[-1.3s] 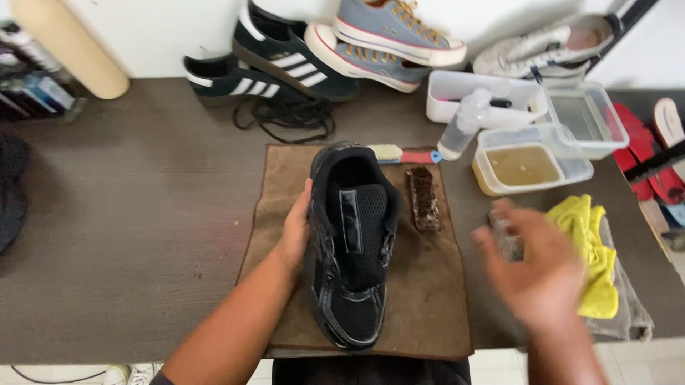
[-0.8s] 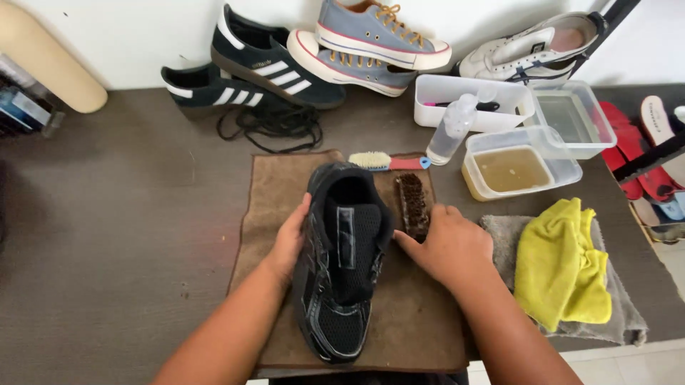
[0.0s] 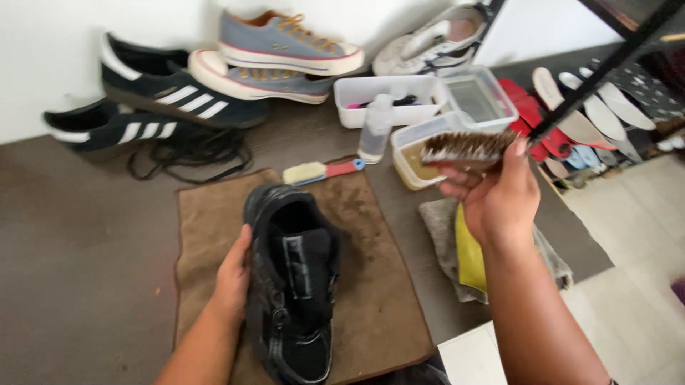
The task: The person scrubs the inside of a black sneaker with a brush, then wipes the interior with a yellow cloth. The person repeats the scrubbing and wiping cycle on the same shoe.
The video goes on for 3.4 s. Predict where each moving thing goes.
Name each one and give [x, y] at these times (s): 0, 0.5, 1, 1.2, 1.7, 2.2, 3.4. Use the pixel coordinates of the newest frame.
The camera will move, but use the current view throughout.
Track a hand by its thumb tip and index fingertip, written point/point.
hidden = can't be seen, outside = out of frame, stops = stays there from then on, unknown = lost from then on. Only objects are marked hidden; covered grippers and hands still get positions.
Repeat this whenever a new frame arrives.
black mesh sneaker: [292, 283] [286, 275] [262, 263] [229, 226] [242, 210] [234, 206] [270, 249]
wooden brush with dark bristles: [471, 150] [474, 120] [426, 144] [424, 147] [422, 154] [433, 130] [464, 128]
left hand: [246, 228]/[277, 222] [238, 223]/[262, 218] [210, 215]/[233, 211] [180, 196]/[196, 185] [196, 165]/[220, 161] [182, 170]/[204, 157] [217, 198]/[255, 197]
right hand: [514, 145]/[482, 145] [459, 131]/[453, 123] [432, 152]/[430, 137] [436, 157]/[425, 135] [435, 159]/[420, 145] [445, 143]/[437, 126] [469, 138]/[500, 121]

